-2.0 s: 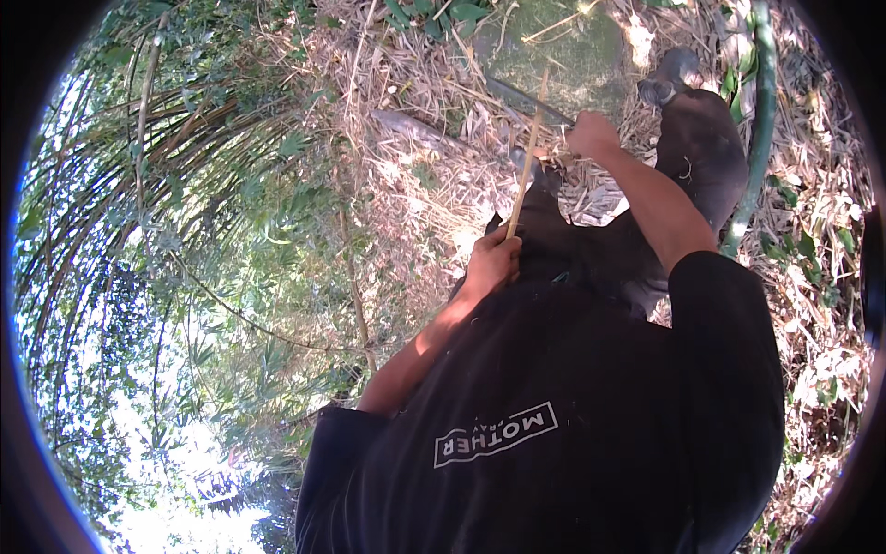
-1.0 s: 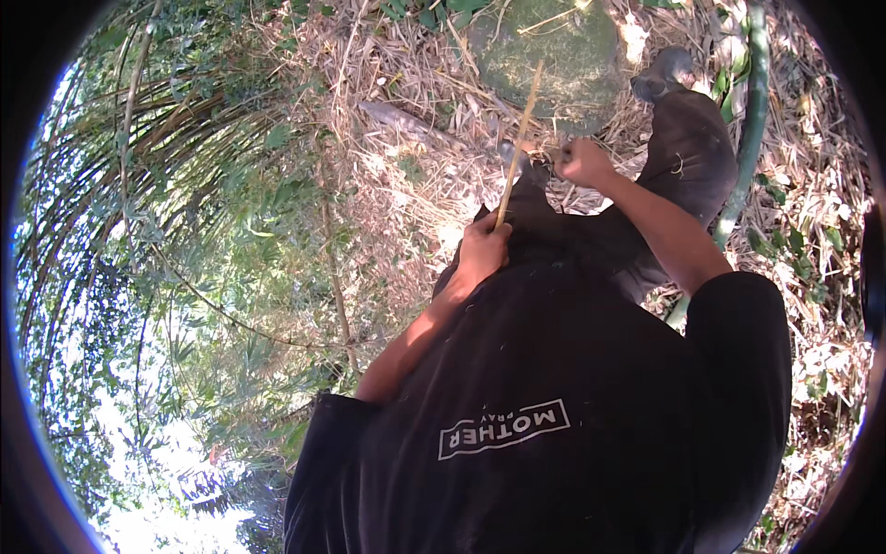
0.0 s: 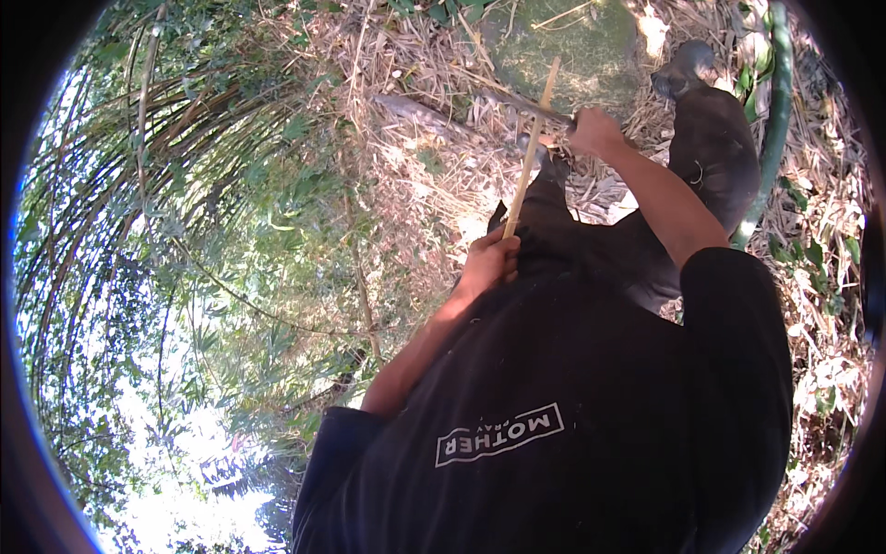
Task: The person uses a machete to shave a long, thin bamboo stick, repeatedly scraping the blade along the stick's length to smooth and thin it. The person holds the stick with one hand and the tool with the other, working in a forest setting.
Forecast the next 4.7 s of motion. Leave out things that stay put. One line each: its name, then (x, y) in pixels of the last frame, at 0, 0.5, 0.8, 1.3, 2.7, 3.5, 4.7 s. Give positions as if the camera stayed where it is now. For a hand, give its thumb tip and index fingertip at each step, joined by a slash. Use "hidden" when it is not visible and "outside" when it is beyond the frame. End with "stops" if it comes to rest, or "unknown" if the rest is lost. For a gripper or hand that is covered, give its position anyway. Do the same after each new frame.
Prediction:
machete with holes in the blade: (534, 109) (553, 123) (581, 91) (586, 114) (562, 145) (498, 169) (518, 188)
long thin bamboo stick: (530, 155) (525, 150) (489, 168) (449, 165) (474, 168) (508, 204) (524, 206)
left hand: (516, 241)/(523, 232) (494, 222)/(511, 216) (449, 212)/(474, 210) (416, 194)/(418, 173) (488, 176)/(470, 153) (515, 211)/(508, 196) (533, 216)/(524, 198)
right hand: (572, 133)/(584, 128) (588, 133)/(599, 133) (585, 133)/(601, 147) (576, 168)/(577, 183) (561, 212)/(561, 214) (527, 240)/(544, 221) (543, 253)/(557, 233)

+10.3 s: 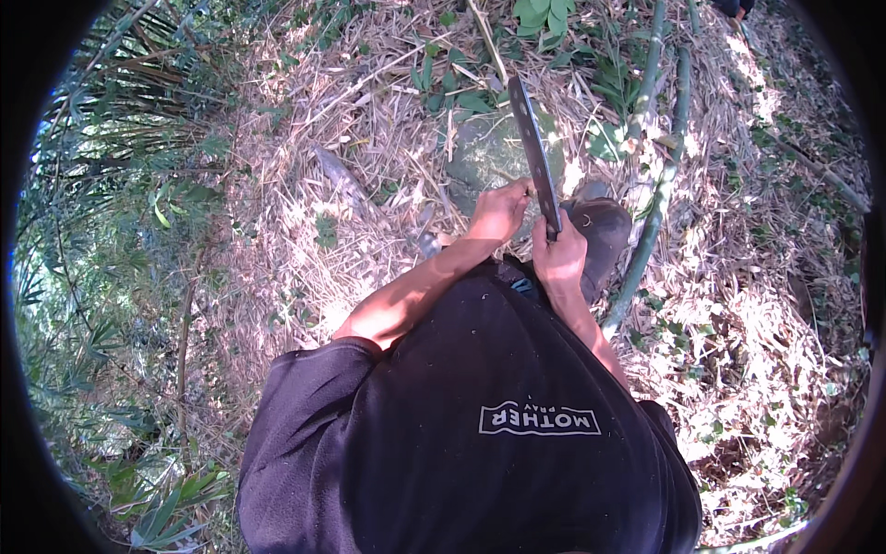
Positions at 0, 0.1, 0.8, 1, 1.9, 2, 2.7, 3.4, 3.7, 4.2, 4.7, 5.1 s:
machete with holes in the blade: (539, 169) (538, 177) (518, 206) (531, 264) (516, 264) (513, 271) (493, 260) (508, 218) (522, 212) (493, 248) (475, 228) (460, 230)
long thin bamboo stick: (532, 191) (530, 198) hidden hidden hidden (508, 215) (501, 259) (500, 256) (515, 228) (516, 227) (494, 209) (491, 212)
thin bamboo sliver: hidden hidden hidden hidden hidden hidden (506, 266) (501, 228) (506, 217) (512, 204) (503, 223) (496, 237)
left hand: (525, 197)/(532, 180) (525, 205)/(533, 189) (493, 210)/(499, 203) (537, 170)/(543, 159) (521, 192)/(515, 197) (515, 203)/(509, 208) (479, 214)/(474, 222) (503, 220)/(505, 214) (496, 264)/(504, 255) (494, 284)/(513, 274) (474, 254)/(474, 242) (467, 252)/(465, 242)
right hand: (542, 220)/(547, 211) (540, 224)/(546, 215) (534, 249)/(537, 236) (527, 265)/(530, 252) (522, 281)/(532, 267) (520, 283)/(530, 270) (513, 287)/(522, 273) (529, 246)/(540, 245) (538, 241)/(552, 238) (521, 269)/(532, 263) (499, 255)/(512, 257) (489, 254)/(502, 256)

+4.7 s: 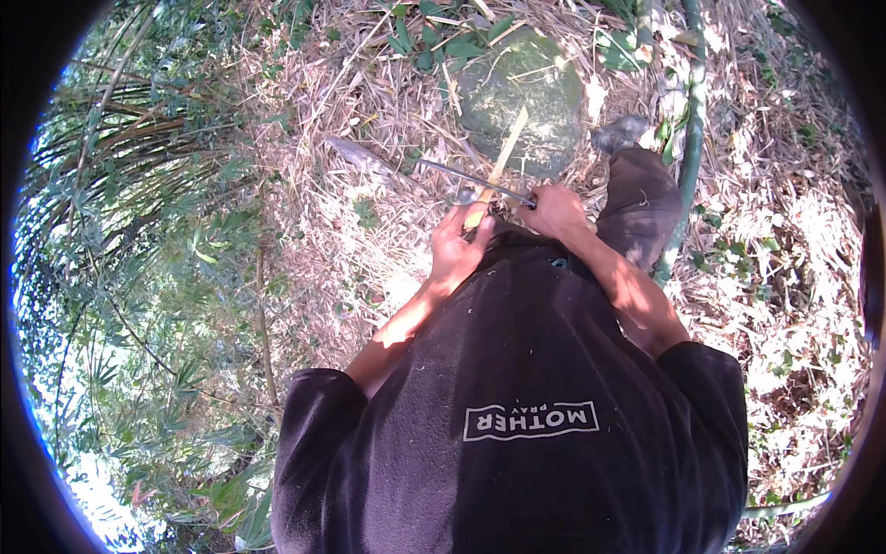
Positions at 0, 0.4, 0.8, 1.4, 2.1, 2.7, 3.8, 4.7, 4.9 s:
machete with holes in the blade: (490, 186) (476, 192) (487, 176) (489, 134) (551, 121) (540, 99) (485, 102) (525, 110) (530, 108)
long thin bamboo stick: (498, 168) (498, 170) (497, 179) (486, 179) (542, 178) (520, 168) (469, 185) (524, 186) (524, 187)
thin bamboo sliver: (512, 180) (509, 197) (505, 216) hidden hidden (512, 166) (454, 202) hidden hidden
left hand: (488, 222)/(486, 209) (482, 219)/(479, 209) (480, 225)/(478, 216) (472, 215)/(470, 206) (492, 206)/(488, 185) (518, 180)/(498, 149) (444, 215)/(447, 218) (283, 252)/(261, 252) (321, 245)/(284, 241)
right hand: (522, 210)/(538, 206) (512, 210)/(529, 206) (514, 203)/(528, 198) (498, 174)/(514, 184) (541, 174)/(541, 174) (536, 184)/(541, 173) (504, 185)/(510, 176) (549, 197)/(554, 189) (547, 192)/(552, 186)

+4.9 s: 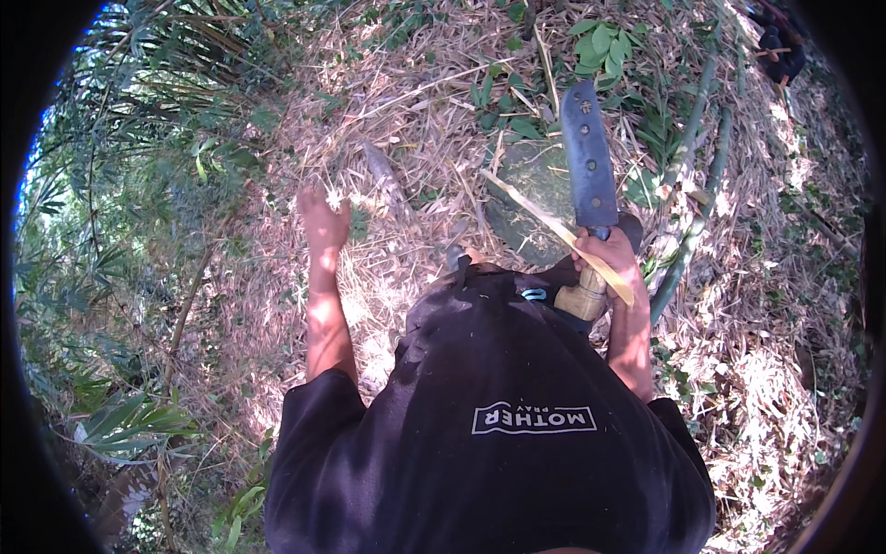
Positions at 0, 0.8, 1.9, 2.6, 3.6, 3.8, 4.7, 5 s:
machete with holes in the blade: (591, 175) (645, 187) (472, 214) (523, 169) (497, 164) (524, 148) (514, 148) (438, 252)
long thin bamboo stick: (559, 230) (466, 174) (500, 178) (488, 216) (469, 209) (468, 235) (465, 234) (468, 201)
left hand: (346, 202)/(316, 179) (443, 213)/(449, 225) (471, 233)/(475, 224) (467, 260)/(464, 248) (452, 265)/(448, 268) (445, 287)/(441, 294) (441, 282)/(440, 287) (450, 252)/(450, 248)
right hand: (576, 240)/(580, 238) (641, 202)/(635, 219) (521, 246)/(546, 231) (542, 208)/(556, 204) (535, 194)/(544, 186) (554, 195)/(561, 184) (533, 192)/(544, 193) (493, 250)/(500, 226)

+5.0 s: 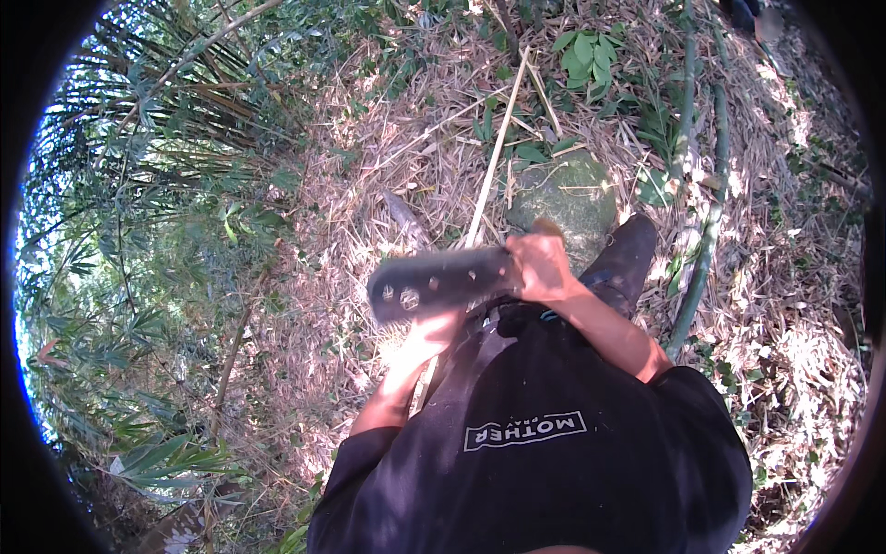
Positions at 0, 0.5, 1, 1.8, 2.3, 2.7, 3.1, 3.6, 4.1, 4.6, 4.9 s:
machete with holes in the blade: (457, 281) (501, 198) (562, 178) (515, 221) (508, 232) (489, 270) (520, 196) (472, 272) (608, 181) (525, 191) (468, 274)
long thin bamboo stick: (473, 230) (473, 265) (484, 251) (491, 247) (495, 270) (488, 244) (485, 267) (494, 239) (505, 298) (487, 274) (505, 240)
left hand: (464, 279)/(465, 275) (459, 327)/(458, 321) (466, 311)/(461, 321) (485, 298)/(481, 295) (484, 312)/(483, 302) (472, 320)/(474, 314) (480, 306)/(477, 305) (478, 302)/(482, 293) (486, 343)/(485, 339) (485, 329)/(484, 322) (487, 312)/(486, 298)
right hand: (507, 273)/(510, 249) (535, 229)/(545, 218) (567, 215)/(576, 224) (539, 258)/(552, 242) (538, 265)/(550, 251) (527, 286)/(539, 264) (541, 244)/(556, 233) (510, 276)/(522, 258) (604, 208)/(613, 210) (549, 231)/(561, 224) (515, 280)/(526, 256)

